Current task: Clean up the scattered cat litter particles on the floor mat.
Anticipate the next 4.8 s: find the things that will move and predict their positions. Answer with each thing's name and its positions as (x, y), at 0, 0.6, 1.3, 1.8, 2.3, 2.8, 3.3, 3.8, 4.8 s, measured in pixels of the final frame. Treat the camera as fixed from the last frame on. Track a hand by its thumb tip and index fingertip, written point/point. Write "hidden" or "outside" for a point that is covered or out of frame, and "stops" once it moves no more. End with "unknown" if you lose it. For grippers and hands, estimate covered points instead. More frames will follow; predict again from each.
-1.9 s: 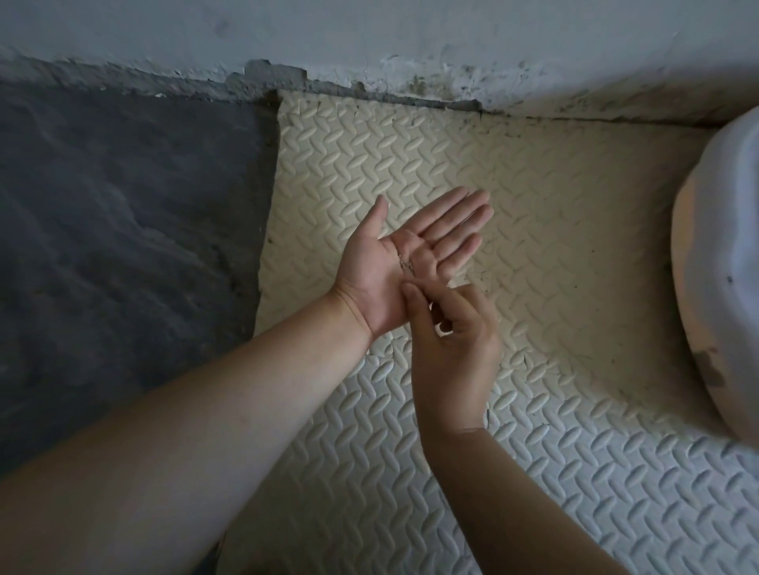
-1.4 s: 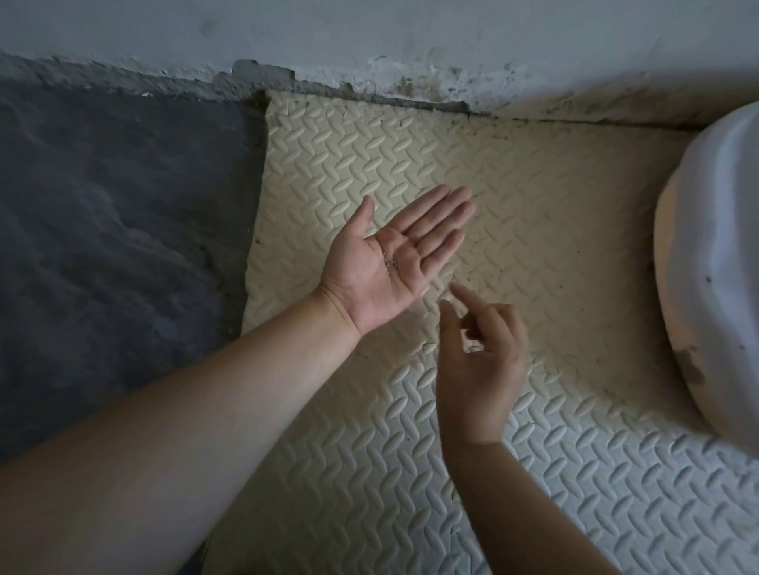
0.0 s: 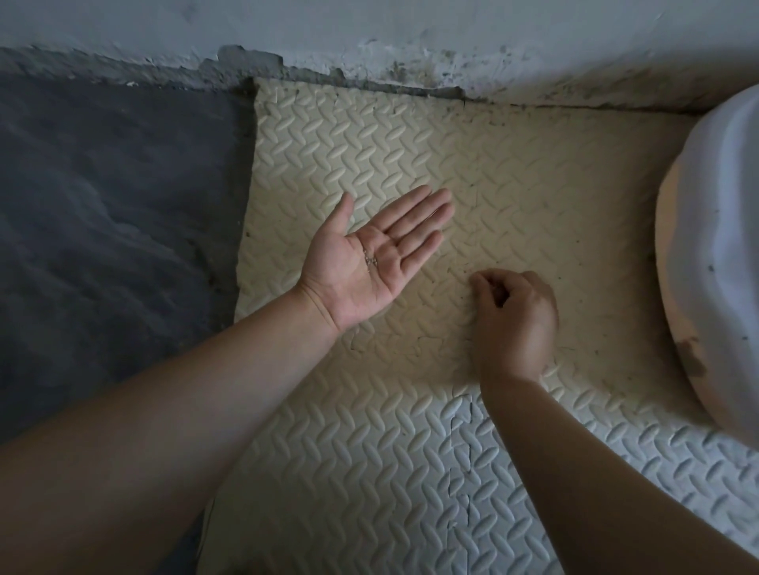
small bunch of gray cat litter particles: (371, 260) (389, 257) (370, 256) (370, 259) (366, 258) (362, 260) (388, 258) (390, 251) (385, 269)
left hand: (356, 197)/(437, 201) (368, 185)/(455, 190) (354, 190)/(438, 193) (354, 194)/(436, 198) (349, 195)/(431, 197) (344, 195)/(426, 199) (366, 188)/(452, 193) (365, 182)/(457, 179) (375, 200)/(459, 206)
right hand: (480, 273)/(478, 274) (388, 274)/(390, 271) (484, 288)/(485, 277) (463, 295)/(469, 291) (474, 273)/(473, 276) (467, 269)/(469, 272) (395, 269)/(397, 270) (422, 290)/(414, 263) (543, 293)/(570, 271)

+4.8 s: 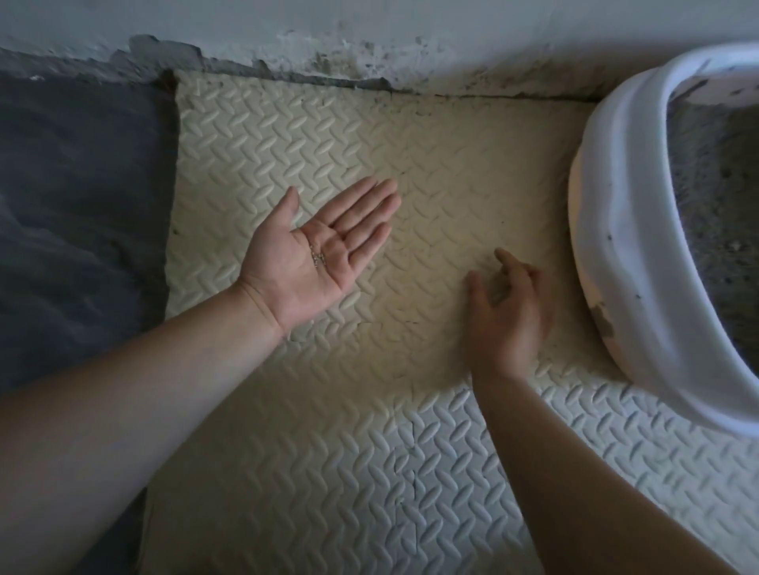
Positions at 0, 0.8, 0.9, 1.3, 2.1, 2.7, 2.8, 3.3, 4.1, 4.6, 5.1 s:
small bunch of gray cat litter particles: (318, 257) (335, 262) (337, 257) (329, 236) (244, 120) hidden hidden hidden hidden hidden hidden
left hand: (303, 189)/(384, 191) (321, 191)/(402, 194) (318, 185)/(403, 189) (300, 162)/(392, 159) (180, 27)/outside unknown
right hand: (474, 272)/(498, 250) (467, 236)/(464, 236) (404, 236)/(405, 234) (354, 248)/(354, 236) (302, 127)/(288, 82) unknown

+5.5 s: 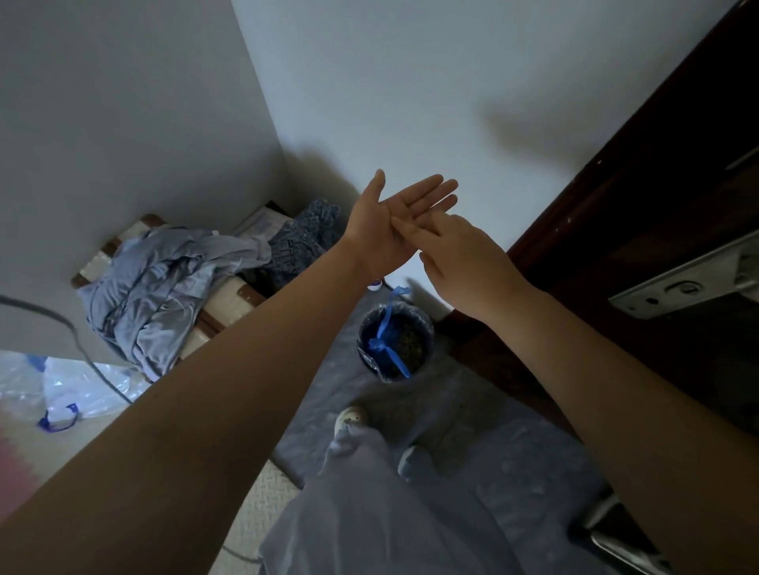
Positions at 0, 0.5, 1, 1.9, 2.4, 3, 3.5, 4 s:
left hand: (387, 173)/(446, 189) (423, 163)/(470, 186) (414, 158)/(463, 180) (405, 167)/(452, 191) (398, 174)/(446, 196) (395, 175)/(446, 196) (381, 184)/(436, 198) (384, 188)/(439, 200)
right hand: (426, 253)/(397, 214) (453, 249)/(432, 213) (443, 254)/(425, 216) (431, 259)/(420, 215) (429, 274)/(417, 225) (423, 267)/(414, 208) (422, 278)/(411, 219) (425, 286)/(416, 227)

